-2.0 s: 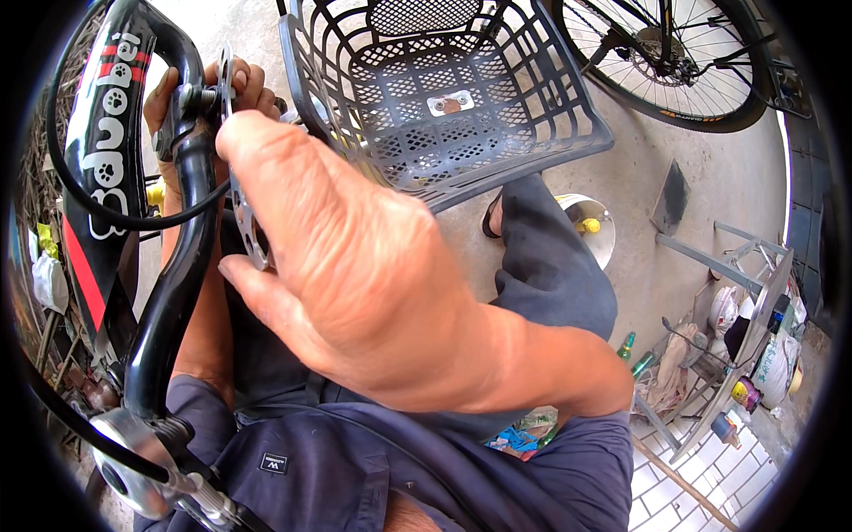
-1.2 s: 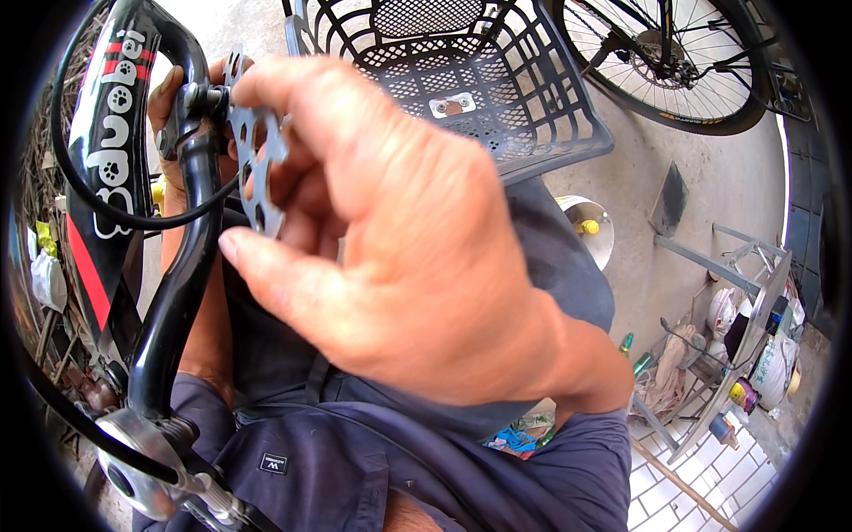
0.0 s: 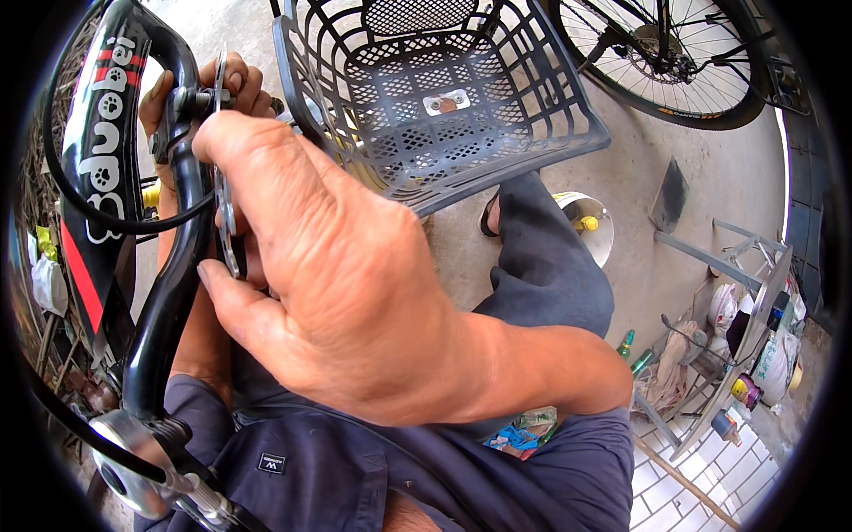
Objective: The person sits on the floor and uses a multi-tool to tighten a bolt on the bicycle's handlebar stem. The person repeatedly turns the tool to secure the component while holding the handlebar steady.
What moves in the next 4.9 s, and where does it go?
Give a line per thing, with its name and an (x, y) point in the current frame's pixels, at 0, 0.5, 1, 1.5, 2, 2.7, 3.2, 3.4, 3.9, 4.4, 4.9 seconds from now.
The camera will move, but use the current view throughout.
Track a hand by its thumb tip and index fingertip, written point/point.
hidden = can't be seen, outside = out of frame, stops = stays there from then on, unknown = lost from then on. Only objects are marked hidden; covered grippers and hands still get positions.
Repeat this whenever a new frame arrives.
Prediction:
flat silver multi-hole wrench: (222, 180) (225, 114) (218, 156) (221, 151) (227, 118) (216, 198) (213, 182) (212, 175) (208, 156) (237, 81) (255, 134)
right hand: (234, 256)/(232, 125) (227, 185)/(249, 88) (225, 225)/(233, 90) (238, 229)/(249, 84) (226, 182)/(245, 82) (230, 266)/(214, 168) (248, 80)/(282, 28) (225, 89)/(259, 47) (225, 238)/(229, 120) (273, 39)/outside (311, 220)/(277, 117)

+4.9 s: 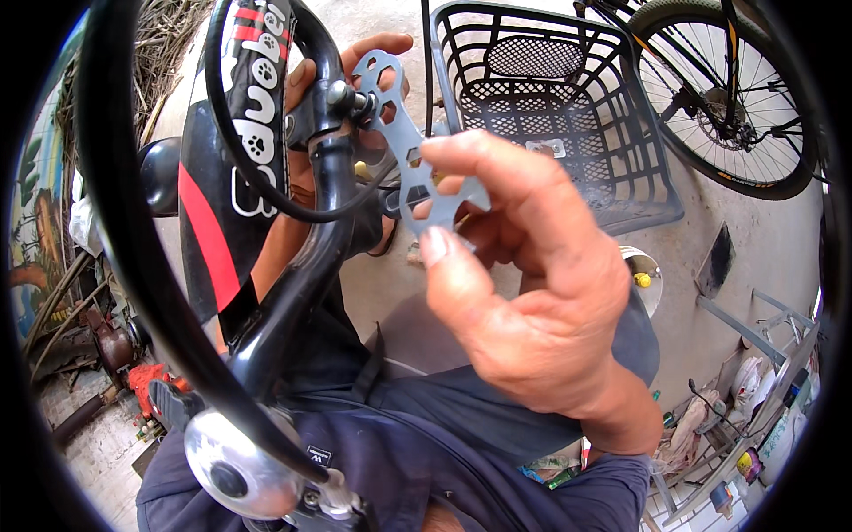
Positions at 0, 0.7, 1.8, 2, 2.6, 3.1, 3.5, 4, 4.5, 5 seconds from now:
flat silver multi-hole wrench: (410, 149) (424, 100) (468, 79) (412, 121) (433, 92) (388, 140) (451, 89) (436, 119) (431, 130) (449, 73)
left hand: (279, 65)/(410, 40) (293, 55)/(399, 43) (267, 63)/(370, 42) (277, 70)/(391, 45) (237, 82)/(379, 47) (271, 66)/(385, 48) (267, 56)/(384, 36) (270, 58)/(375, 41) (260, 71)/(363, 53) (268, 65)/(370, 52)
right hand: (444, 239)/(440, 141) (475, 86)/(469, 48) (513, 114)/(515, 52) (407, 223)/(417, 142) (488, 65)/(473, 42) (380, 247)/(393, 172) (483, 135)/(491, 77) (435, 162)/(452, 93) (435, 173)/(455, 103) (467, 83)/(472, 43)

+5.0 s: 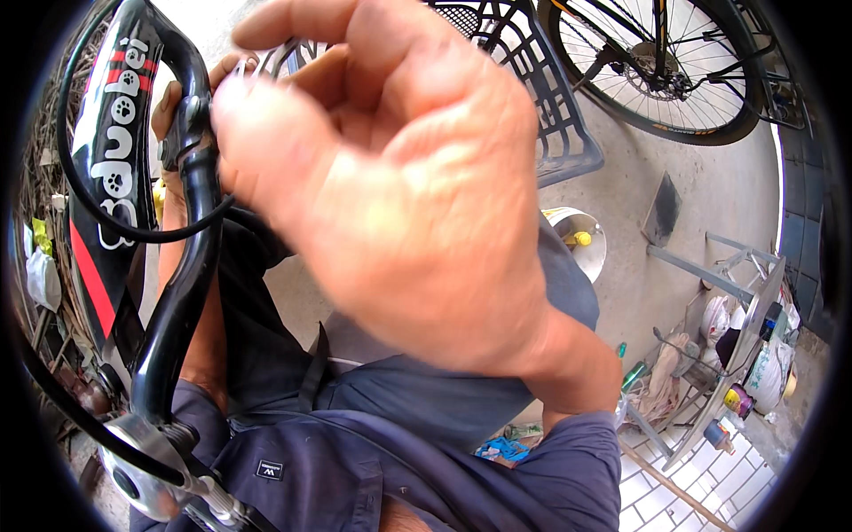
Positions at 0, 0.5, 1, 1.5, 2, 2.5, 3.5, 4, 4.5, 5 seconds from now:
flat silver multi-hole wrench: (248, 69) (242, 181) (244, 100) (230, 147) (254, 97) (232, 162) (231, 175) (241, 109) (226, 158) (244, 111)
left hand: (157, 91)/(253, 56) (158, 91)/(256, 57) (155, 93)/(253, 60) (158, 91)/(258, 61) (151, 91)/(255, 52) (159, 92)/(265, 52) (154, 99)/(259, 52) (158, 91)/(277, 42) (163, 83)/(271, 41) (144, 81)/(278, 34)
right hand: (255, 74)/(279, 29) (247, 236)/(245, 148) (287, 40)/(288, 32) (240, 262)/(225, 179) (299, 15)/(301, 24) (238, 270)/(227, 193) (232, 210)/(232, 135) (271, 94)/(291, 57) (229, 243)/(216, 161) (291, 61)/(309, 40)

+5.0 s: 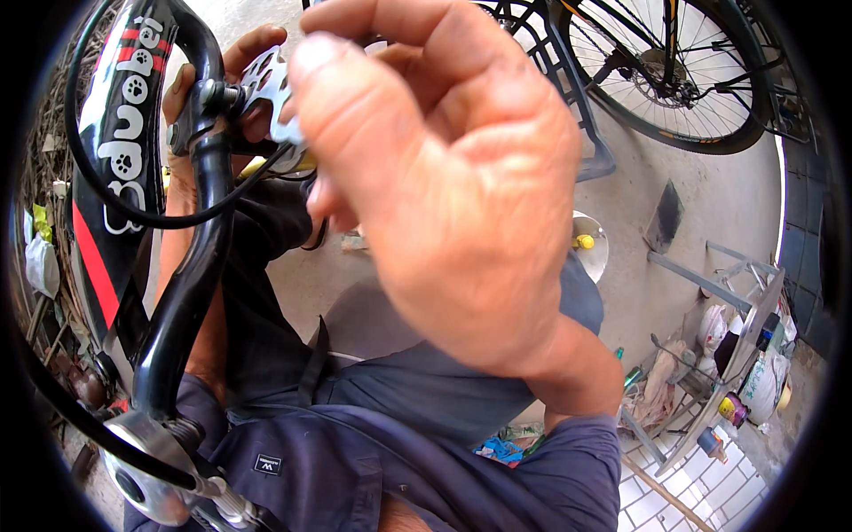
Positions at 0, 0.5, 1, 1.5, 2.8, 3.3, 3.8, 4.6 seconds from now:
flat silver multi-hole wrench: (273, 88) (259, 150) (272, 71) (300, 83) (260, 145) (274, 78) (254, 147) (263, 141)
left hand: (158, 59)/(298, 20) (167, 65)/(286, 27) (164, 73)/(287, 28) (167, 72)/(292, 28) (163, 75)/(291, 33) (149, 89)/(282, 28) (167, 72)/(292, 30) (172, 81)/(284, 39)
right hand: (330, 39)/(346, 21) (257, 198)/(268, 127) (323, 61)/(351, 26) (297, 101)/(333, 46) (269, 238)/(262, 183) (312, 48)/(339, 8) (261, 244)/(252, 199) (253, 170)/(272, 113)

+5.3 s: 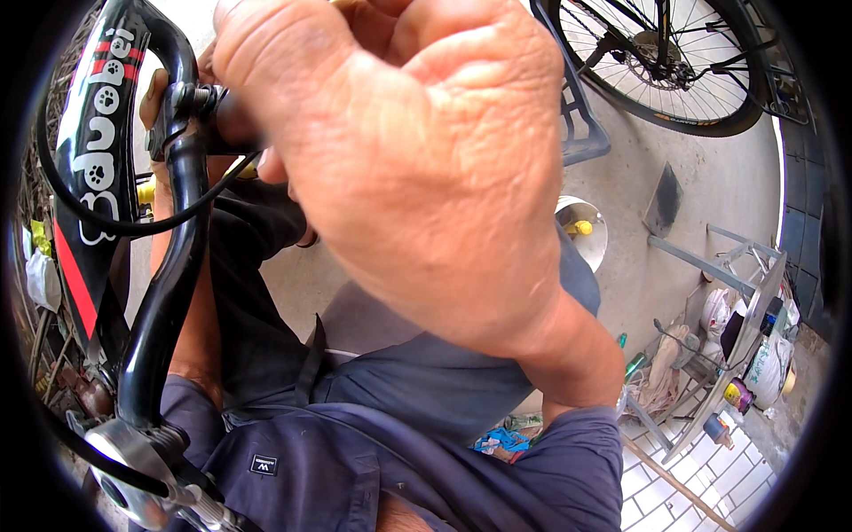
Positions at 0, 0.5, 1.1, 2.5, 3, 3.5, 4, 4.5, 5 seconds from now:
flat silver multi-hole wrench: (227, 134) (228, 131) hidden (309, 135) (361, 161) (306, 153) (289, 153) stops
left hand: (143, 80)/(254, 35) (148, 70)/(250, 36) (142, 76)/(235, 53) (161, 59)/(246, 51) (192, 73)/(279, 80) (153, 80)/(241, 74) (178, 81)/(252, 89) (181, 83)/(243, 88) (176, 83)/(244, 87)
right hand: (262, 2)/(275, 12) (225, 234)/(227, 188) (239, 42)/(256, 39) outside unknown

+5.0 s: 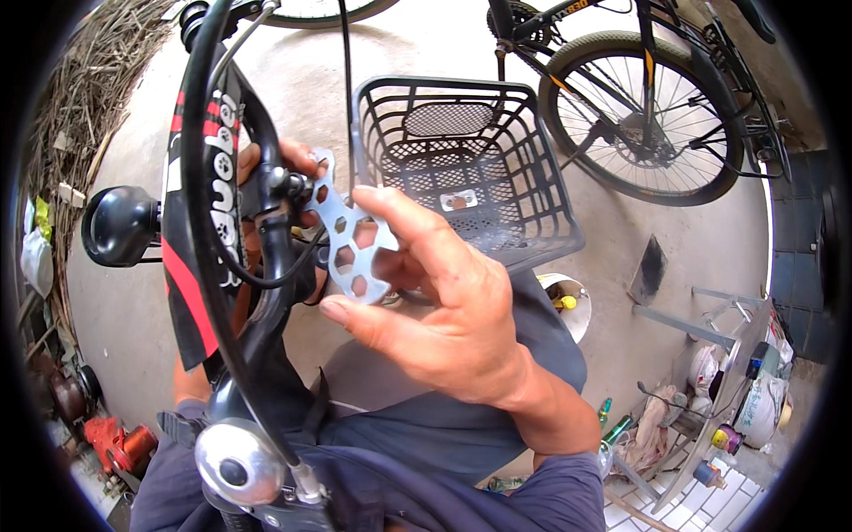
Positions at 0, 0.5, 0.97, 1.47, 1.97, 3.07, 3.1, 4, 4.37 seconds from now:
flat silver multi-hole wrench: (343, 226) (345, 207) (336, 221) (332, 223) (345, 205) (353, 222) (352, 225) (334, 225) (363, 199)
left hand: (245, 143)/(300, 161) (244, 141)/(321, 128) (247, 137)/(327, 126) (239, 143)/(319, 122) (243, 138)/(316, 126) (249, 132)/(326, 121) (248, 133)/(326, 121) (230, 138)/(329, 123) (242, 137)/(322, 125)
right hand: (342, 309)/(366, 190) (341, 286)/(370, 169) (339, 311)/(355, 197) (325, 309)/(342, 198) (340, 280)/(367, 166) (351, 290)/(374, 205) (349, 295)/(372, 214) (335, 303)/(344, 241) (367, 237)/(386, 183)

